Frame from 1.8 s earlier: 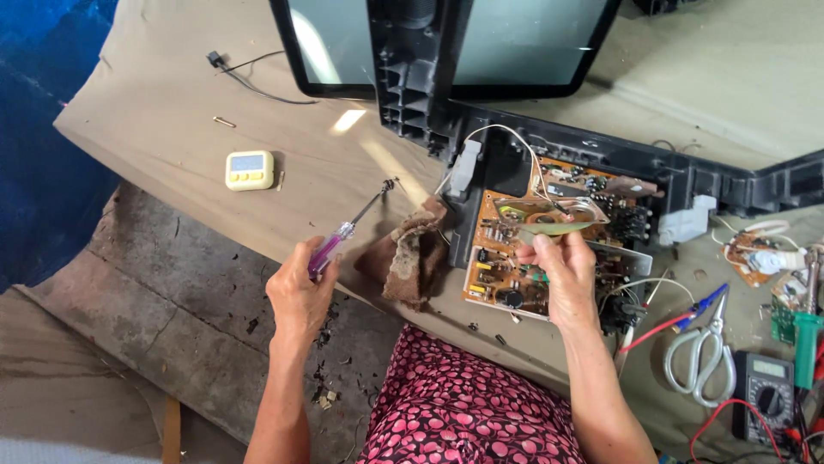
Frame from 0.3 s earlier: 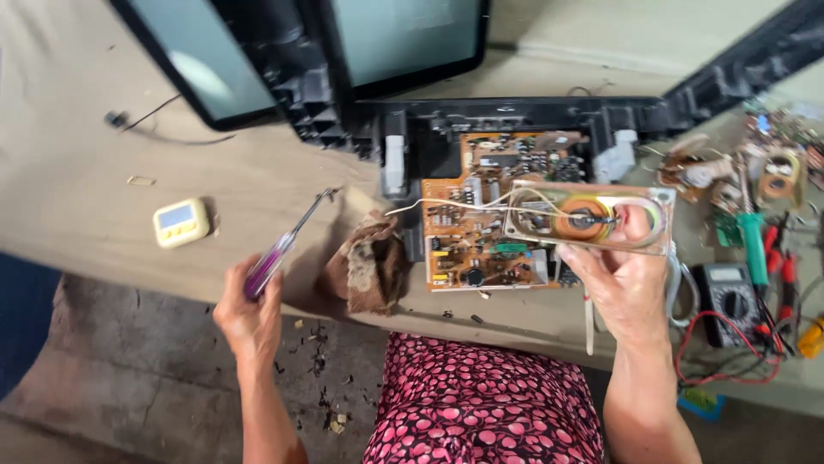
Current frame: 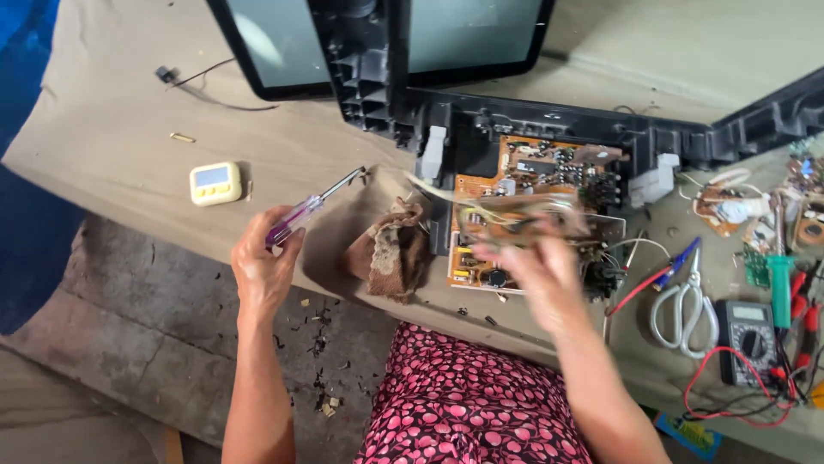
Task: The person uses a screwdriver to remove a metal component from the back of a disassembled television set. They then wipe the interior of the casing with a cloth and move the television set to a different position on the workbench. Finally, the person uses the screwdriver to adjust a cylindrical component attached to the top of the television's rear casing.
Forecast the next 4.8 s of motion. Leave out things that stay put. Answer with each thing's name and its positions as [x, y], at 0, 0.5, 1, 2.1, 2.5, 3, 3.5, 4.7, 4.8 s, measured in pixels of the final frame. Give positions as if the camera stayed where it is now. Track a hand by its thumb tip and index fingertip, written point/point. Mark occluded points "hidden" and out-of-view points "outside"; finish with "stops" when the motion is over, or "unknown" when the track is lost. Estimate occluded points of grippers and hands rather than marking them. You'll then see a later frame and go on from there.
purple-handled screwdriver: [309, 208] [290, 224] [294, 225] [307, 176] stops
small rectangular metal speaker with wires: [528, 219] [371, 166] [357, 161] [442, 188] [459, 212] [437, 228] [437, 212] [472, 208] [469, 208]
brown cloth rag: [390, 253] [390, 253] [390, 253] [390, 253] [375, 240] [416, 198] [352, 164] [431, 162] [399, 158]
left hand: [301, 232]/[289, 212] [280, 243]/[268, 232] [276, 238]/[268, 234] [306, 209]/[289, 195] [367, 257]/[355, 247] [386, 243]/[383, 226] [323, 214]/[324, 164] [394, 218]/[412, 207] [357, 192]/[373, 193]
right hand: [503, 252]/[506, 222] [369, 191]/[383, 159] [352, 182]/[370, 162] [438, 216]/[432, 189] [455, 245]/[467, 198] [426, 260]/[438, 209] [440, 245]/[451, 207] [456, 242]/[475, 203] [462, 238]/[483, 194]

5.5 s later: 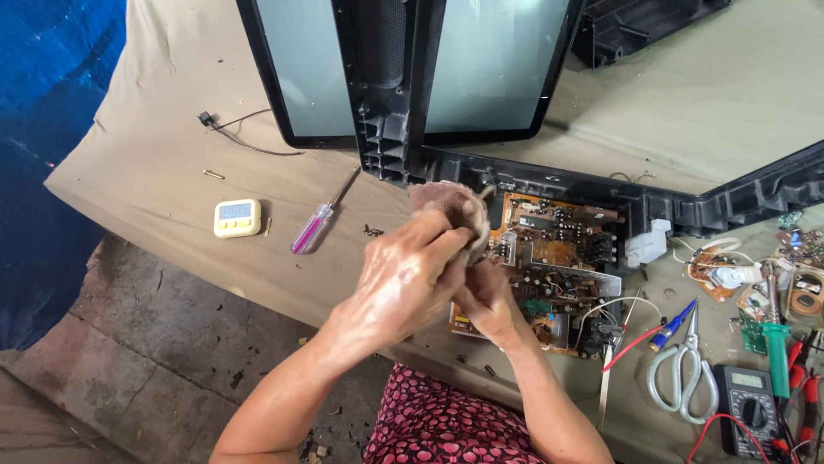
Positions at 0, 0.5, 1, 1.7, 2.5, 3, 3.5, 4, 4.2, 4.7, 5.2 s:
small rectangular metal speaker with wires: [474, 245] [478, 242] [391, 292] [414, 269] [405, 276] stops
brown cloth rag: [453, 213] [402, 234] [359, 142] [366, 169] [310, 117] [366, 55] [326, 35] [340, 21] [342, 77] [349, 51] [384, 97]
black plastic TV casing frame: [560, 180] [560, 180] [560, 180] [560, 180] [560, 180] [560, 180] [560, 180] [550, 177] [547, 177] stops
left hand: [454, 257]/[469, 247] [388, 260]/[401, 252] [344, 139]/[352, 118] [351, 180]/[353, 168] [315, 121]/[290, 69] [385, 90]/[368, 62] [241, 16]/outside [314, 6]/[340, 45] [320, 13]/[344, 11] [323, 22]/[346, 17] [327, 19]/[346, 13]
right hand: [440, 289]/[446, 282] [468, 268]/[475, 240] [395, 301]/[407, 278] [428, 281]/[434, 230] [438, 27]/outside [424, 4]/outside [363, 49]/outside [343, 69]/[343, 11] [369, 111]/[362, 79] [398, 33]/outside [425, 91]/[426, 56]

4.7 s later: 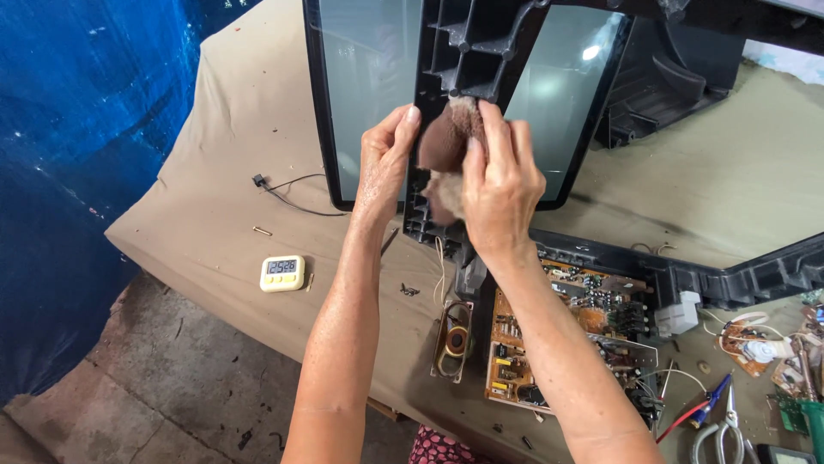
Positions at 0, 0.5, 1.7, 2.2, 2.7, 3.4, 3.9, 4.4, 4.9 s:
brown cloth rag: [448, 152] [467, 185] [461, 170] [451, 192] [423, 170] [433, 151] [434, 211] [419, 247] [438, 157]
left hand: [411, 121]/[429, 118] [410, 118]/[425, 113] [412, 117]/[427, 115] [416, 113]/[429, 104] [427, 175]/[407, 151] [420, 175]/[417, 174] [439, 221]/[426, 218] [417, 249]/[408, 223] [446, 192]/[447, 176]
right hand: [481, 136]/[483, 104] [495, 178]/[499, 153] [470, 178]/[478, 164] [462, 181]/[467, 157] [475, 182]/[485, 150] [485, 154]/[479, 149] [496, 162]/[502, 141] [453, 244]/[443, 225] [479, 173]/[480, 168]

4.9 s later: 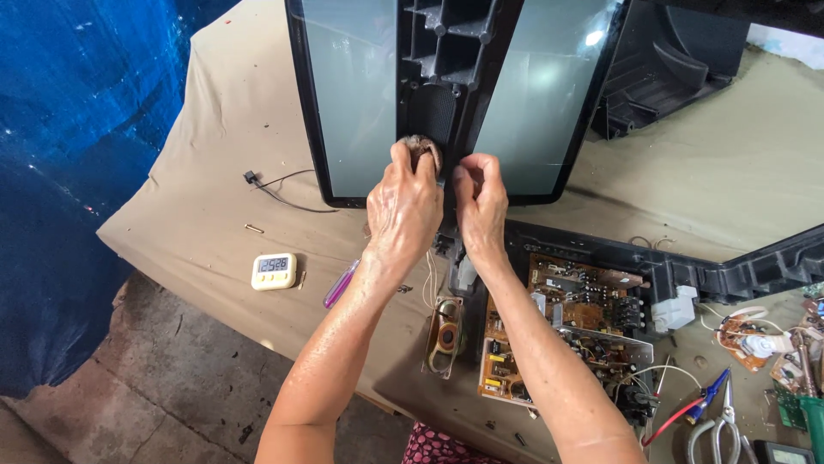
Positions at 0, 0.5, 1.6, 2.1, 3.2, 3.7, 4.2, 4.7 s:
brown cloth rag: [418, 152] [428, 168] [407, 188] [374, 211] [374, 262] [374, 318] [385, 320] [385, 320]
left hand: [428, 188]/[428, 172] [423, 186]/[426, 169] [422, 216]/[408, 200] [375, 228]/[374, 212] [368, 266]/[371, 245] [384, 301]/[380, 285] [428, 112]/[424, 83] [429, 96]/[437, 93]
right hand: [462, 168]/[465, 163] [472, 166]/[474, 165] [471, 181]/[472, 173] [486, 186]/[489, 173] [524, 279]/[510, 268] [680, 348]/[663, 338] outside outside

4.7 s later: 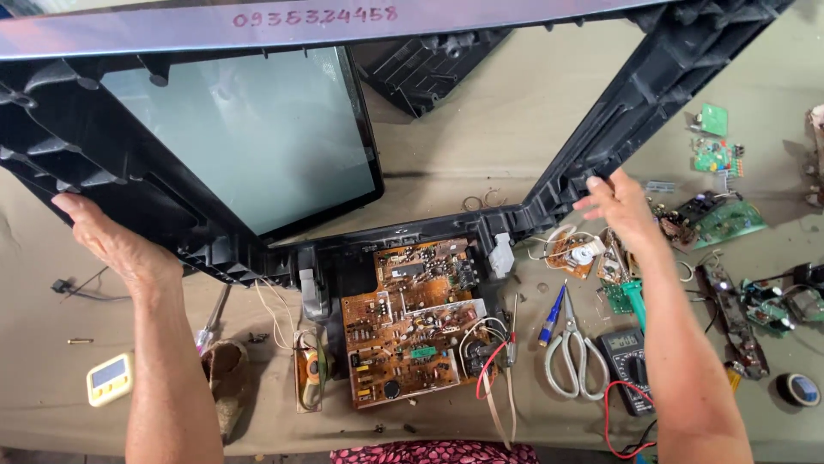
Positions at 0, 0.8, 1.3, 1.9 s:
black plastic TV casing frame: [406, 229] [410, 214] [427, 210] [431, 212]
left hand: [57, 201]/[105, 180] [45, 194]/[44, 171] [107, 175]/[112, 135] [149, 157]/[186, 154]
right hand: [592, 179]/[594, 193] [628, 163]/[596, 197] [647, 157]/[620, 187] [639, 167]/[631, 169]

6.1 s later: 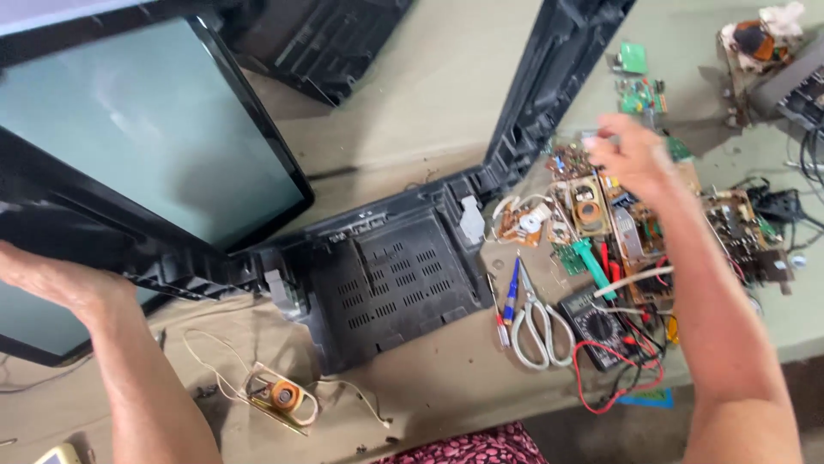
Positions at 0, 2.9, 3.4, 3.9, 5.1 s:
black plastic TV casing frame: [367, 219] outside [432, 14] [436, 36] [405, 80]
left hand: outside outside outside outside [151, 383]/[125, 371]

